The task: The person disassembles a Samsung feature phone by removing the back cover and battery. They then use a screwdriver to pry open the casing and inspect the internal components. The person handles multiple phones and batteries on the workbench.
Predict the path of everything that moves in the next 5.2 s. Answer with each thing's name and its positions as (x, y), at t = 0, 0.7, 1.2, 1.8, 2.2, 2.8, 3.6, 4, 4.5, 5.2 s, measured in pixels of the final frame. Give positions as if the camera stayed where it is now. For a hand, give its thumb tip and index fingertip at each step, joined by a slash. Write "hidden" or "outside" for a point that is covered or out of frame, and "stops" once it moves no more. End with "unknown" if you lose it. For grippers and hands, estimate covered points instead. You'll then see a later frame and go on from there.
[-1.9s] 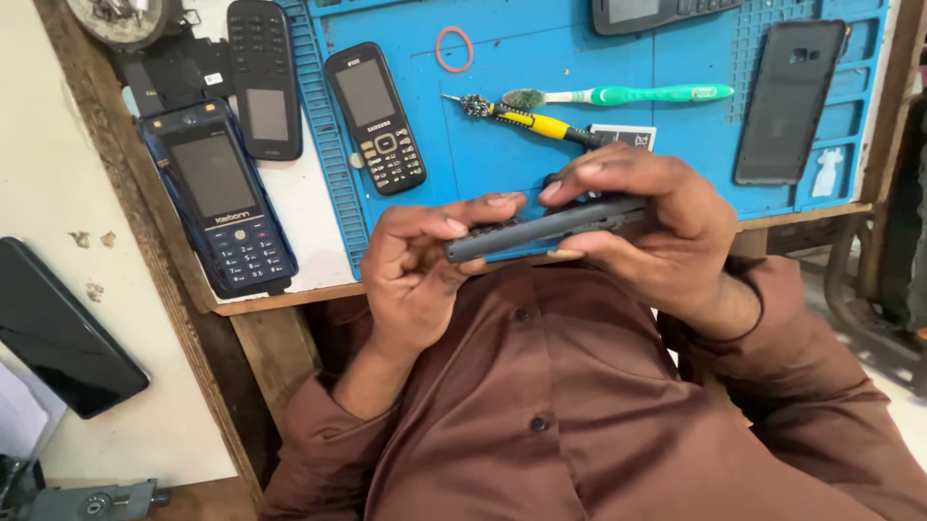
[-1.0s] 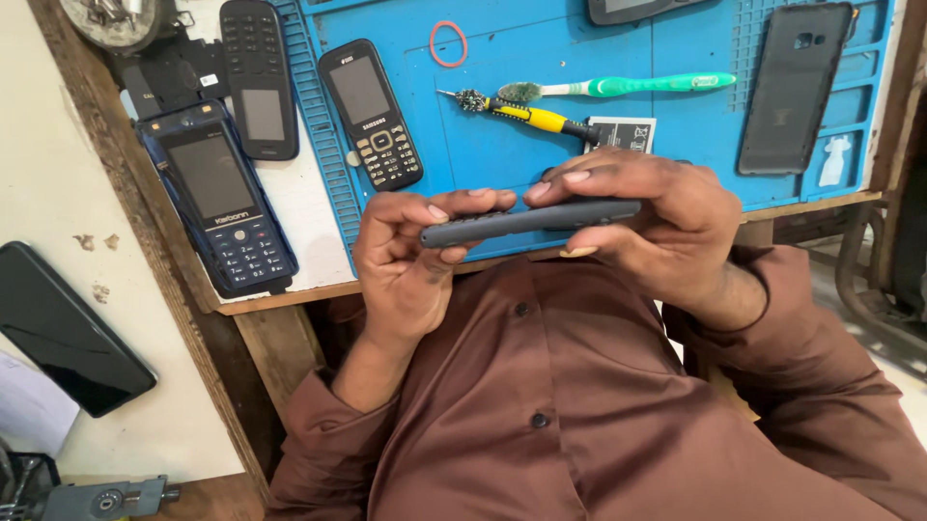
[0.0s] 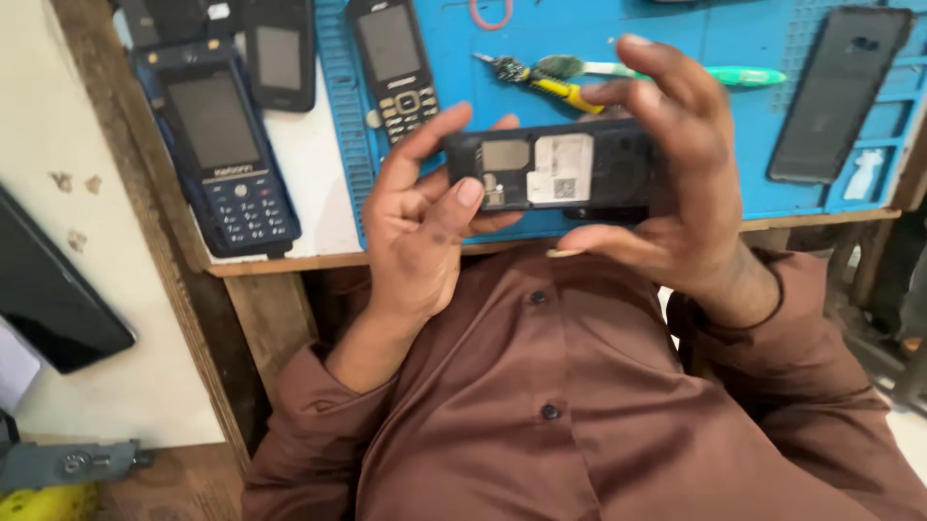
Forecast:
black feature phone without back cover: (550, 168) (563, 220) (542, 238) (550, 285) (531, 197) (573, 194) (560, 239) (553, 237) (569, 261) (561, 248)
left hand: (472, 185)/(461, 111) (533, 250)/(510, 197) (563, 279)/(535, 231) (578, 309)/(566, 288) (563, 272)/(571, 261) (559, 269)/(514, 160) (563, 266)/(545, 220) (557, 261)/(544, 215) (577, 291)/(559, 242) (559, 273)/(545, 231)
right hand: (555, 238)/(634, 97) (572, 260)/(578, 193) (575, 221)/(571, 190) (550, 221)/(560, 216) (584, 210)/(577, 83) (598, 204)/(594, 124) (593, 237)/(589, 206) (585, 235)/(581, 202) (597, 281)/(570, 227) (576, 291)/(562, 215)

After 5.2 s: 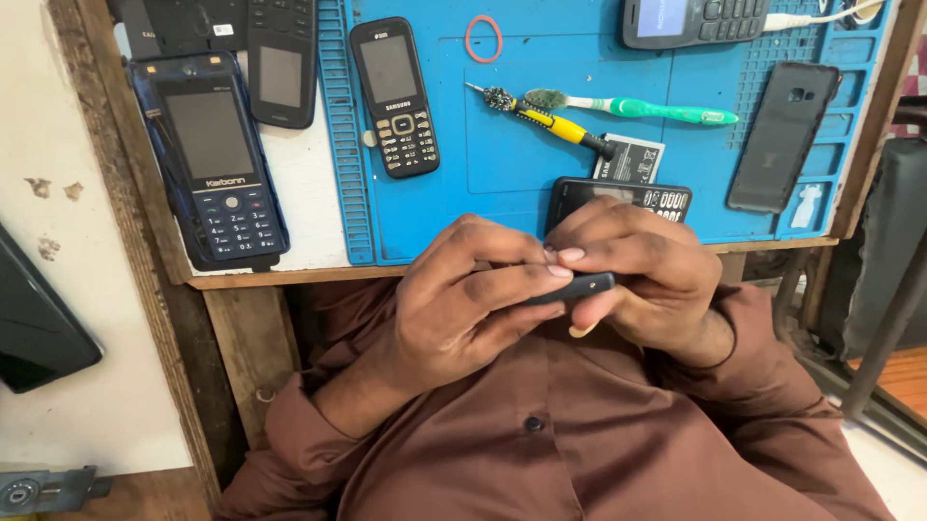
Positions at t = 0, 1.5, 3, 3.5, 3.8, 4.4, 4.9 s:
black feature phone without back cover: (568, 287) (571, 246) (565, 216) (556, 222) (558, 215) (570, 210) (567, 205)
left hand: (563, 311)/(556, 271) (544, 275)/(525, 236) (529, 262)/(539, 206) (526, 263)/(532, 208) (533, 277)/(526, 231) (531, 258)/(529, 220) (518, 243)/(522, 209)
right hand: (581, 328)/(569, 255) (569, 262)/(592, 219) (618, 188)/(624, 132) (570, 209)/(597, 144) (573, 188)/(596, 135) (600, 177)/(605, 148) (615, 183)/(605, 139)

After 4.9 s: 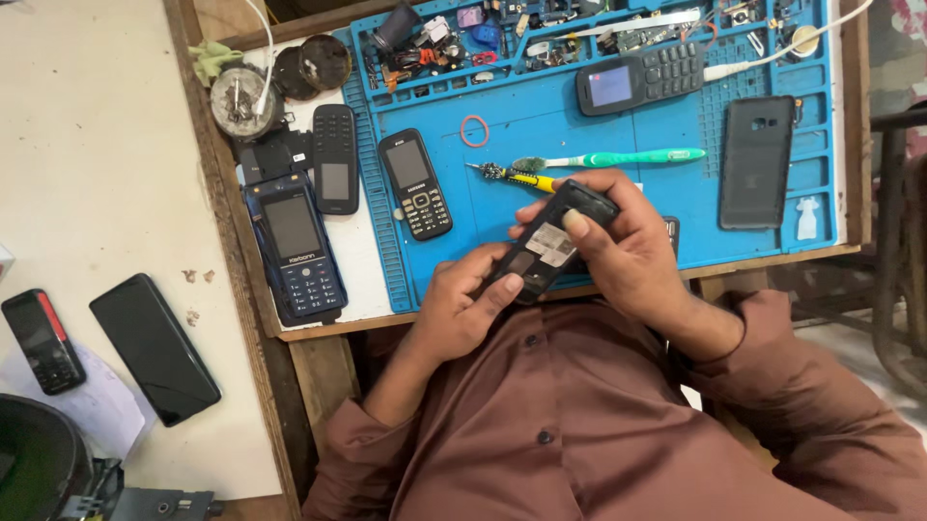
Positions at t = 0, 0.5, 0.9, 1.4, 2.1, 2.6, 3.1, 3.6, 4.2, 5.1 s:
black feature phone without back cover: (550, 243) (543, 252) (540, 247) (542, 247) (511, 227) (471, 211) (478, 225) (478, 229) (459, 214) (477, 222)
Samsung battery: (622, 197) (622, 197) (622, 197) (622, 197) (622, 197) (622, 197) (622, 197) (622, 197) (622, 197) (606, 209)
black phone with large white keys: (624, 241) (624, 241) (624, 241) (624, 241) (624, 241) (624, 241) (618, 237) (625, 243) (619, 249) (624, 259)
left hand: (518, 277)/(524, 254) (526, 283)/(514, 270) (510, 273)/(519, 265) (513, 272)/(519, 264) (499, 262)/(503, 234) (492, 260)/(473, 201) (484, 259)/(481, 214) (487, 270)/(482, 218) (474, 247)/(461, 204) (486, 258)/(478, 214)
right hand: (576, 221)/(567, 191) (564, 232)/(558, 201) (552, 246)/(544, 168) (560, 229)/(540, 177) (625, 215)/(607, 162) (593, 275)/(584, 210) (592, 281)/(577, 215) (598, 290)/(583, 224) (612, 276)/(596, 240) (615, 220)/(630, 207)

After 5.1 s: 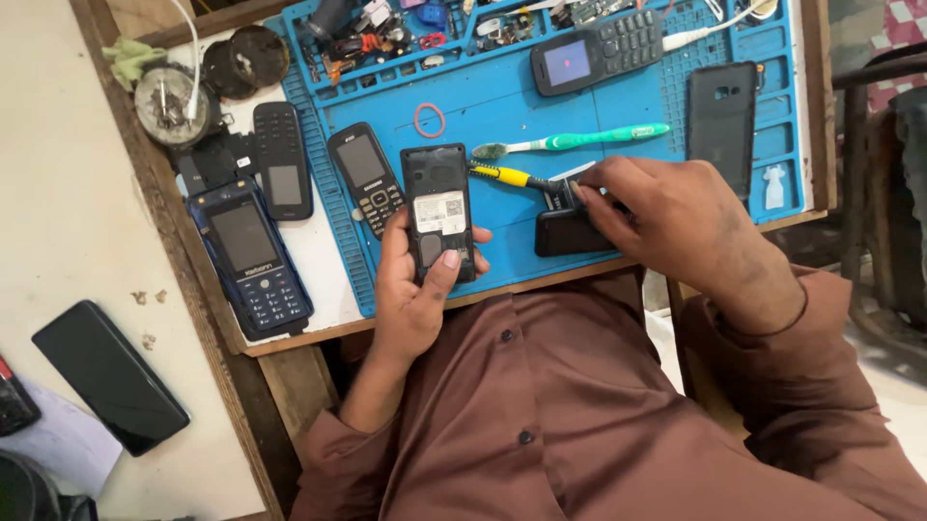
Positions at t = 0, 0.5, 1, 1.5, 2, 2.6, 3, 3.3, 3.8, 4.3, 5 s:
black feature phone without back cover: (439, 213) (439, 217) (449, 236) (446, 232) (446, 230) (427, 233) (432, 231) (435, 230) (447, 231) (451, 231) (468, 238)
Samsung battery: (574, 188) (563, 174) (558, 186) (572, 184) (588, 184) (581, 195) (535, 220) (536, 226) (535, 252) (521, 231) (490, 232)
left hand: (452, 250)/(440, 204) (451, 254)/(439, 204) (448, 259)/(448, 215) (446, 256)/(447, 214) (446, 259)/(442, 209) (370, 259)/(433, 204) (379, 246)/(437, 203) (397, 246)/(442, 199) (424, 252)/(452, 200) (412, 244)/(458, 198) (434, 244)/(471, 202)
right hand: (583, 200)/(597, 185) (579, 194)/(576, 168) (570, 195)/(545, 172) (565, 212)/(556, 162) (574, 203)/(592, 161) (582, 199)/(580, 152) (553, 221)/(545, 180) (546, 231)/(539, 208) (557, 232)/(538, 235) (527, 235)/(540, 190) (503, 230)/(508, 205)

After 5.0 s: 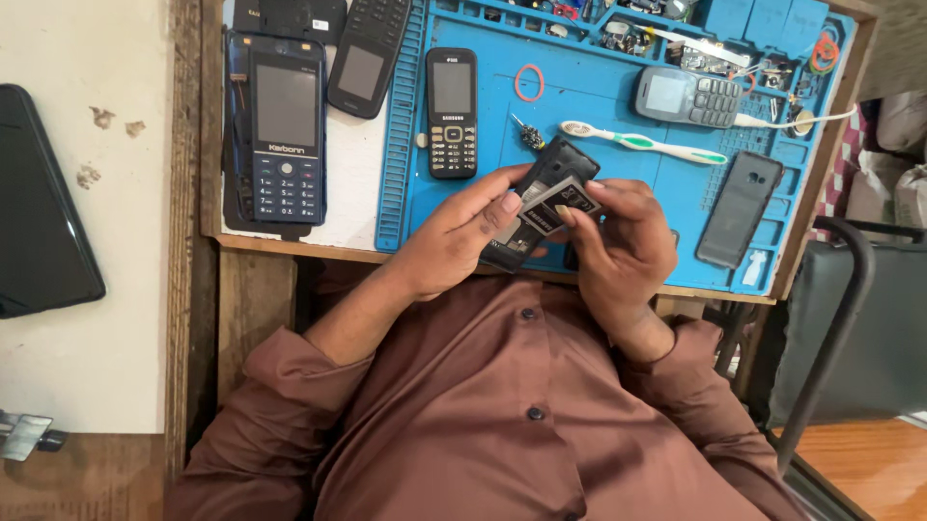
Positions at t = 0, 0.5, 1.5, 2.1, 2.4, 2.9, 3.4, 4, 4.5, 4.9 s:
black feature phone without back cover: (537, 204) (537, 193) (510, 167) (510, 184) (508, 183) (510, 185) (510, 184) (517, 184) (510, 187) (511, 192)
Samsung battery: (558, 207) (553, 198) (678, 176) (661, 183) stops
yellow and black screwdriver: (533, 140) (533, 140) (533, 140) (533, 140) (533, 140) (533, 140) (533, 140) (556, 173) (576, 170) (572, 176)
left hand: (512, 195)/(546, 172) (520, 190)/(552, 176) (508, 158)/(526, 137) (508, 179)/(525, 158) (504, 181)/(517, 157) (508, 192)/(521, 157) (510, 197)/(522, 155) (520, 194)/(528, 155) (514, 196)/(521, 159) (507, 207)/(524, 160)
right hand: (568, 211)/(592, 187) (581, 196)/(596, 185) (661, 143)/(666, 138) (719, 145)/(721, 146) (732, 150)/(726, 157) (718, 156)/(713, 163) (653, 173)/(659, 174) (576, 204)/(594, 175) (606, 194)/(611, 170) (595, 196)/(614, 181)

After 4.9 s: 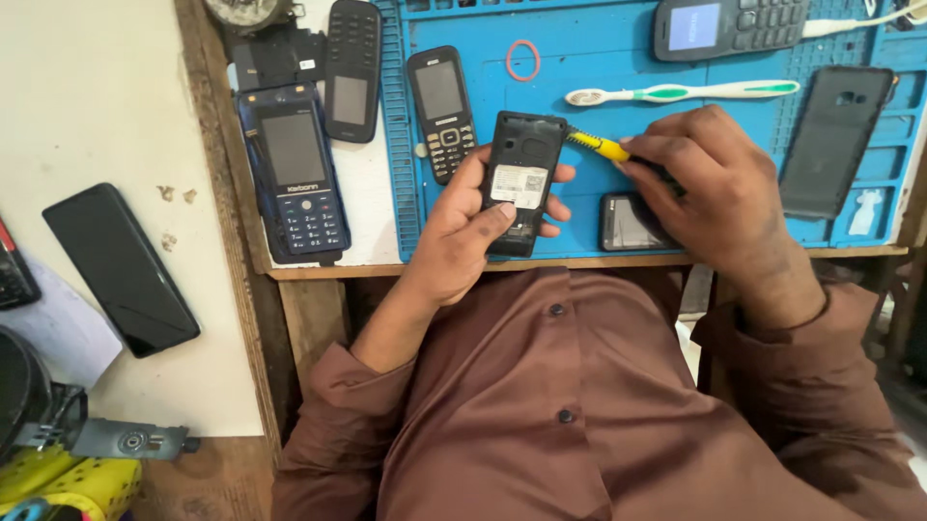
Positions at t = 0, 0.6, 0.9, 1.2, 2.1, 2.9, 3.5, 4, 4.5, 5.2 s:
black feature phone without back cover: (519, 184) (492, 174) (495, 175) (500, 170) (530, 163) (536, 165) (538, 167) (535, 166) (527, 173) (524, 172)
Samsung battery: (689, 142) (689, 142) (689, 142) (689, 142) (738, 122) (657, 141) (537, 181) (505, 209) stops
left hand: (515, 202)/(529, 146) (497, 192)/(497, 142) (499, 183)/(504, 142) (500, 180)/(507, 133) (528, 188)/(537, 122) (529, 183)/(548, 122) (502, 155)/(550, 127) (507, 151)/(551, 131) (505, 150)/(543, 125) (507, 160)/(541, 125)
right hand: (623, 166)/(639, 147) (797, 86)/(805, 106) (684, 162)/(709, 107) (672, 175)/(695, 105) (761, 104)/(786, 94) (715, 135)/(716, 119) (596, 168)/(599, 155) (549, 184)/(556, 175) (560, 179)/(568, 155) (525, 219)/(540, 160)

